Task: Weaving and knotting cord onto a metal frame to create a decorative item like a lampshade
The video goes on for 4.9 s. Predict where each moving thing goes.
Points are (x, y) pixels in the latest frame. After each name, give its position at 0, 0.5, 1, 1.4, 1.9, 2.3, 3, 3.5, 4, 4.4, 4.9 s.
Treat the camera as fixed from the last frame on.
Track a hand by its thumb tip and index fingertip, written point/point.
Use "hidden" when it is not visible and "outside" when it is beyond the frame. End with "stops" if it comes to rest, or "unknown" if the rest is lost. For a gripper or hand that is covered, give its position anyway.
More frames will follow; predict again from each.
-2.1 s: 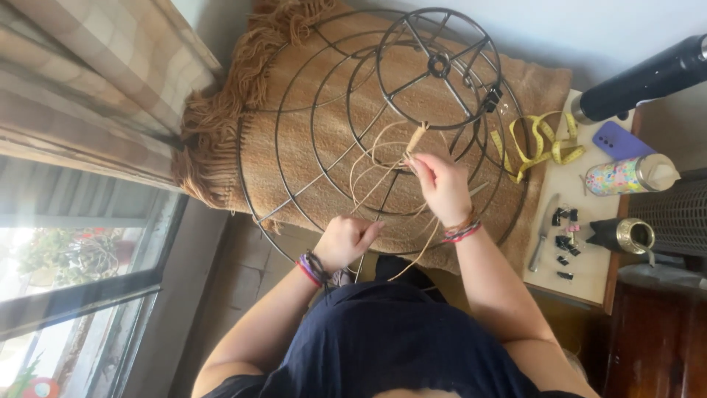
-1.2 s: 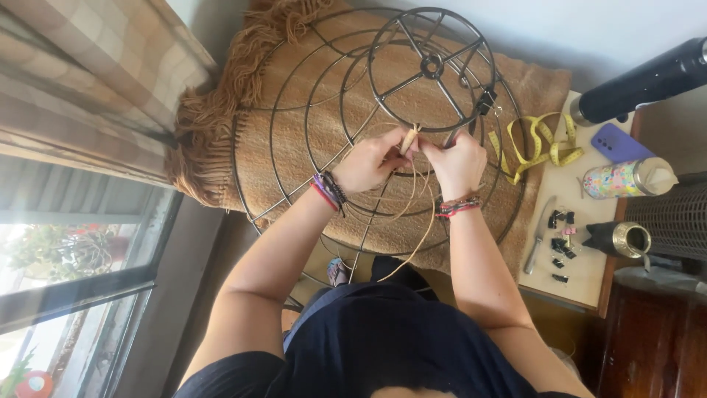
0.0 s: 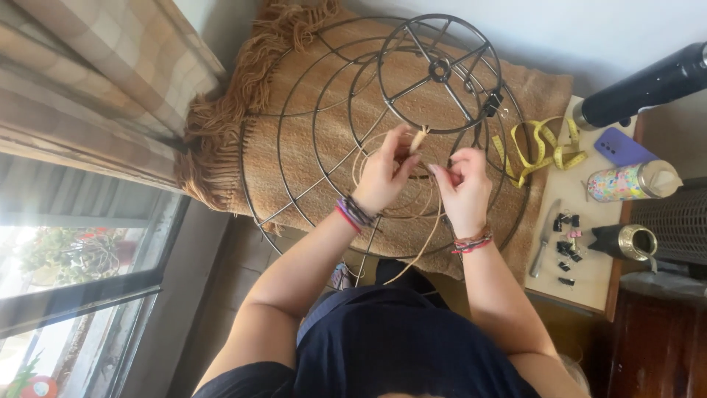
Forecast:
tan cord strands: (407, 179) (410, 181) (406, 189) (412, 190) (418, 183) (418, 186) (410, 189) (408, 189) (412, 192) (400, 192) (410, 197)
large black binder clip: (493, 104) (493, 104) (493, 104) (493, 104) (493, 104) (494, 108) (425, 163) (409, 159) stops
left hand: (418, 157)/(412, 127) (409, 165)/(405, 146) (443, 258)/(427, 246) (425, 167)/(420, 133) (423, 171)/(420, 156) (420, 169)/(406, 164) (413, 171)/(392, 171) (409, 171)/(389, 173) (347, 166)/(349, 154) (370, 168)/(381, 172) (379, 223)/(383, 224)
right hand: (434, 165)/(454, 158) (420, 142)/(454, 155) (427, 193)/(414, 187) (442, 173)/(456, 170) (428, 148)/(450, 157) (527, 111)/(487, 113) (436, 174)/(441, 158) (422, 161)/(424, 154) (445, 211)/(451, 203) (438, 169)/(435, 165) (450, 234)/(442, 237)

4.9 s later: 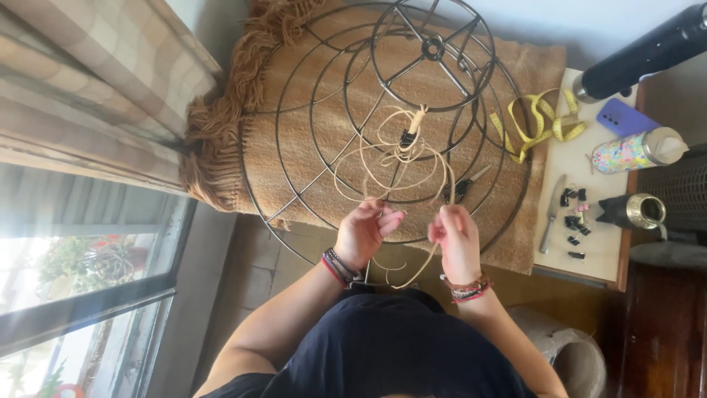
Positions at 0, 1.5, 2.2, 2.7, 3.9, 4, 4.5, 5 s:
tan cord strands: (404, 177) (405, 183) (417, 194) (396, 174) (416, 178) (411, 186) (417, 183) (417, 183)
left hand: (376, 206)/(380, 206) (365, 206)/(373, 211) (364, 199)/(384, 203) (262, 192)/(271, 211) (355, 162)/(363, 182) (366, 193)/(369, 209) (352, 179)/(357, 197) (361, 197)/(371, 195)
right hand: (446, 209)/(439, 214) (400, 197)/(379, 193) (415, 255)/(418, 253) (440, 259)/(447, 270) (364, 245)/(366, 254) (365, 224)/(353, 219) (384, 238)/(387, 245) (377, 249)/(376, 254)

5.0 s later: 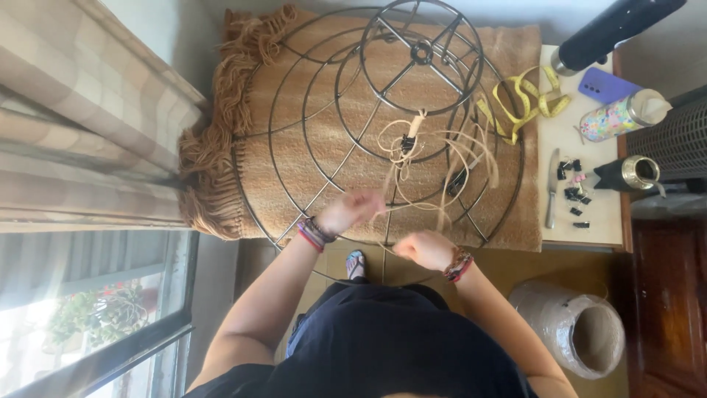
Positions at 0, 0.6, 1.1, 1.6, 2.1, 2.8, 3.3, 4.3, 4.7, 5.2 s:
tan cord strands: (425, 180) (419, 183) (432, 175) (430, 197) (420, 210) (420, 195) (419, 194) (399, 198) (398, 194) (398, 192)
left hand: (375, 204)/(383, 201) (344, 222)/(337, 225) (379, 181)/(380, 181) (391, 180)/(393, 185) (447, 266)/(434, 265) (401, 262)/(403, 271) (391, 211)/(405, 212) (391, 181)/(386, 181) (398, 168)/(401, 176) (398, 173)/(405, 181)
right hand: (397, 250)/(397, 255) (402, 216)/(400, 189) (424, 214)/(417, 194) (439, 222)/(430, 223) (407, 220)/(390, 212) (419, 227)/(401, 230) (422, 254)/(419, 260) (425, 177)/(427, 163) (432, 166)/(430, 175) (426, 168)/(432, 185)

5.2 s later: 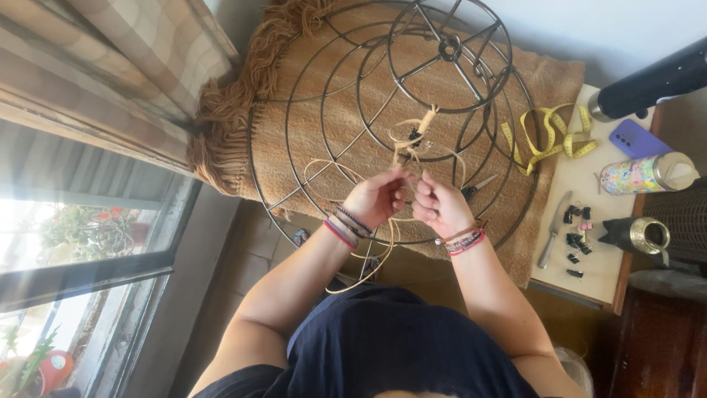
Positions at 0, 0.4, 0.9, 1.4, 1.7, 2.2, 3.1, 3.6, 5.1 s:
tan cord strands: (392, 186) (390, 190) (387, 192) (395, 178) (402, 175) (406, 174) (404, 187) (407, 177) (401, 195)
left hand: (396, 166)/(402, 176) (402, 220)/(425, 216) (406, 252)/(410, 260) (399, 223)/(402, 236) (394, 165)/(410, 175) (386, 164)/(396, 173) (341, 192)/(345, 193) (379, 171)/(368, 160) (377, 187)/(365, 167)
right hand: (427, 170)/(428, 189) (425, 198)/(419, 192) (416, 190)/(394, 190) (410, 183)/(393, 178) (410, 182)/(403, 179) (429, 198)/(426, 195) (473, 186)/(469, 179) (459, 173)/(458, 169) (471, 170)/(472, 166)

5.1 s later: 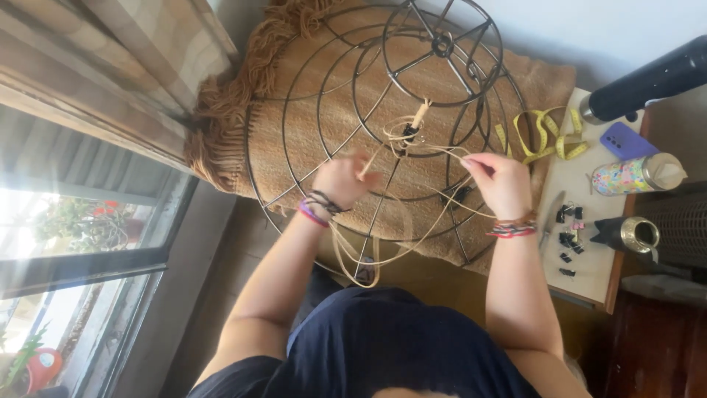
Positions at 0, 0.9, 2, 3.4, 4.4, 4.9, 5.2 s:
tan cord strands: (395, 188) (390, 182) (377, 194) (409, 163) (395, 174) (414, 176) (415, 172)
left hand: (373, 180)/(361, 159) (338, 186)/(333, 175) (364, 186)/(378, 190) (398, 156)/(401, 151) (306, 168)/(302, 187) (394, 152)/(385, 155) (382, 161)/(390, 171)
right hand: (464, 163)/(465, 159) (344, 237)/(347, 233) (373, 232)/(370, 239) (417, 161)/(416, 160) (468, 168)/(462, 171) (440, 146)/(435, 145) (434, 141)/(431, 138)

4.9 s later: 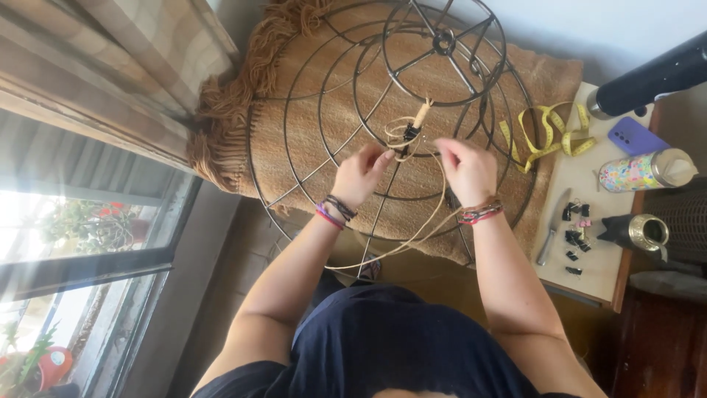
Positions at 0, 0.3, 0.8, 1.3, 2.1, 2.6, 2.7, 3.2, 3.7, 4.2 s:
tan cord strands: (414, 177) (415, 173) (409, 181) (411, 192) (421, 178) (423, 173) (420, 180) (427, 180) (405, 172) (419, 168)
left hand: (393, 153)/(384, 156) (381, 162)/(390, 171) (388, 197)/(407, 181) (376, 177)/(396, 181) (403, 201)/(405, 204) (375, 195)/(384, 203) (394, 244)/(401, 245) (393, 243)/(393, 252) (367, 198)/(374, 208) (347, 152)/(385, 169)
right hand: (440, 145)/(436, 144) (434, 141)/(431, 138) (402, 226)/(397, 221) (400, 252)/(394, 260) (409, 181)/(402, 170) (403, 222)/(394, 217) (409, 197)/(390, 187) (401, 207)/(386, 203) (408, 192)/(394, 186) (395, 202)/(403, 186)

